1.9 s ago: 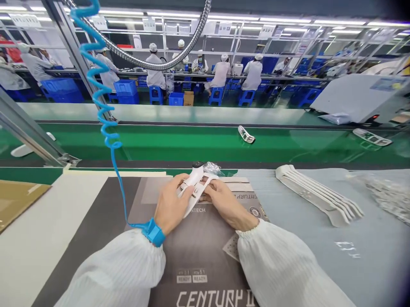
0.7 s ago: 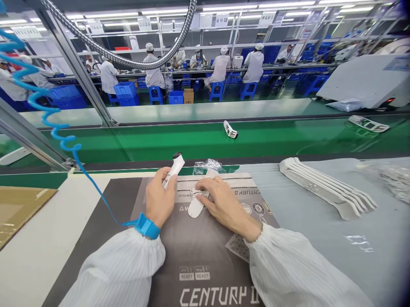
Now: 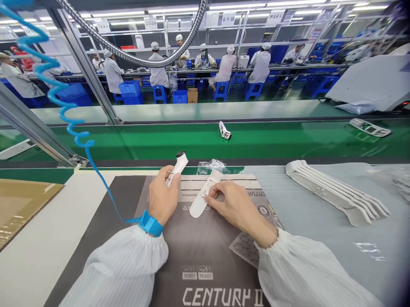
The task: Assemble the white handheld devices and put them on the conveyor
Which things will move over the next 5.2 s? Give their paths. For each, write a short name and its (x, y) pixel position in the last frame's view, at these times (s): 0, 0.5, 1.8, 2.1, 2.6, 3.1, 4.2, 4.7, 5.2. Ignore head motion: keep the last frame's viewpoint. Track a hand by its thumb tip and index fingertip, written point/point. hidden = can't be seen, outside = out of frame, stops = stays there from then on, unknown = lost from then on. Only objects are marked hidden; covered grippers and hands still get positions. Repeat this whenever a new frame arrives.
white handheld device body: (177, 169) (178, 168) (202, 182) (202, 182) (227, 192) (198, 188) (70, 138) stops
white handheld device body: (225, 130) (225, 130) (225, 130) (225, 130) (225, 130) (225, 130) (165, 128) (227, 187) (200, 182)
white plastic cover shell: (205, 194) (202, 192) (199, 189) (199, 189) hidden hidden hidden hidden hidden
left hand: (178, 174)/(176, 169) (179, 174)/(177, 170) (191, 186)/(195, 180) (190, 187)/(195, 180) (226, 206)/(219, 186) (212, 191)/(208, 175) (171, 138)/(166, 134) (204, 177)/(203, 165) (200, 192)/(206, 189)
right hand: (208, 196)/(212, 202) (204, 188)/(208, 194) (209, 191)/(209, 175) (210, 191)/(208, 175) (233, 166)/(222, 176) (214, 174)/(203, 176) (212, 171)/(204, 175) (217, 168)/(203, 174) (213, 178)/(211, 175)

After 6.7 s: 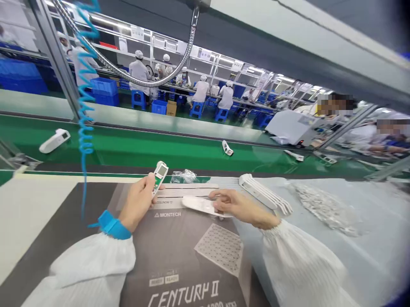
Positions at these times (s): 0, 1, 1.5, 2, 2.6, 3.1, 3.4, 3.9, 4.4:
white handheld device body: (158, 178) (182, 188) (185, 196) (174, 195) (131, 149) (100, 147) stops
white handheld device body: (227, 148) (227, 148) (227, 148) (227, 148) (227, 148) (227, 148) (227, 148) (180, 145) (164, 172)
white plastic cover shell: (202, 206) (186, 192) hidden hidden hidden hidden hidden hidden hidden
left hand: (158, 174)/(162, 185) (184, 196)/(186, 186) (188, 204)/(178, 200) (184, 197)/(182, 183) (134, 150)/(129, 147) (146, 174)/(143, 166) (149, 188)/(147, 174) (149, 189)/(151, 178) (157, 180)/(156, 171)
right hand: (213, 201)/(209, 199) (194, 181)/(190, 176) (202, 174)/(191, 184) (188, 180)/(176, 185) (183, 184)/(179, 183) (184, 183)/(180, 184) (182, 184)/(178, 184) (179, 149)/(179, 144) (175, 156)/(171, 155)

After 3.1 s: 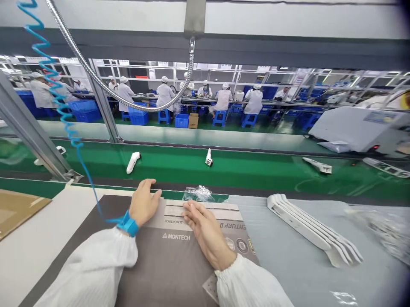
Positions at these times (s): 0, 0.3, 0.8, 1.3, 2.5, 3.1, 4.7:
white handheld device body: (209, 157) (209, 157) (190, 159) (158, 192) (147, 198) (153, 203) (149, 197)
left hand: (158, 190)/(156, 181) (159, 205)/(158, 190) (158, 206)/(162, 194) (163, 198)/(164, 189) (161, 204)/(162, 205) (167, 205)/(167, 209) (161, 199)/(161, 203)
right hand: (191, 203)/(188, 203) (189, 204)/(187, 203) (193, 163)/(194, 158) (181, 174)/(179, 172) (173, 192)/(177, 201) (177, 188)/(179, 193) unknown

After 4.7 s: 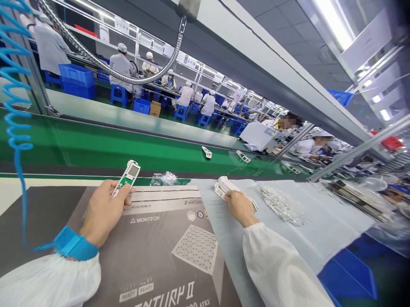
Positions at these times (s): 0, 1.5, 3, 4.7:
white handheld device body: (127, 178) (154, 182) (117, 167) (20, 126)
left hand: (131, 184)/(129, 189) (153, 192)/(152, 185) (119, 167)/(115, 171) (120, 182)/(119, 178)

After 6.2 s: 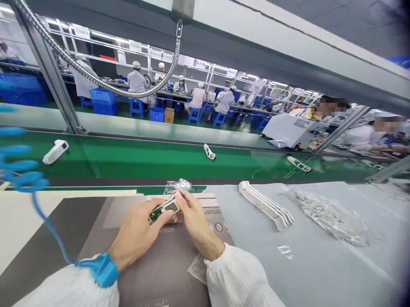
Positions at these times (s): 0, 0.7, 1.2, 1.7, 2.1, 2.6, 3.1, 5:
white handheld device body: (164, 209) (207, 166) (187, 145) (176, 133) stops
white handheld device body: (209, 152) (209, 152) (194, 149) (186, 148) (149, 182) (154, 214) (129, 192) hidden
left hand: (169, 209)/(169, 209) (149, 198)/(150, 201) unknown
right hand: (175, 193)/(172, 194) (212, 156)/(213, 159) unknown

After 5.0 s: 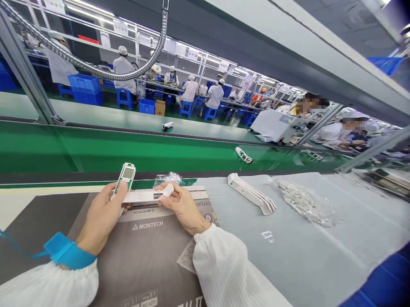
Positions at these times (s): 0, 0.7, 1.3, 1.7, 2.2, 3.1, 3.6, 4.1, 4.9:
white handheld device body: hidden (162, 201) (135, 202) (143, 197) (95, 151) (56, 151) stops
right hand: (161, 197)/(162, 185) (188, 176)/(173, 185) (167, 186)/(154, 189) (172, 183)/(159, 186) (165, 186)/(157, 186) (157, 195)/(155, 190) (156, 195)/(155, 190) (148, 203)/(147, 201) (189, 160)/(190, 153)

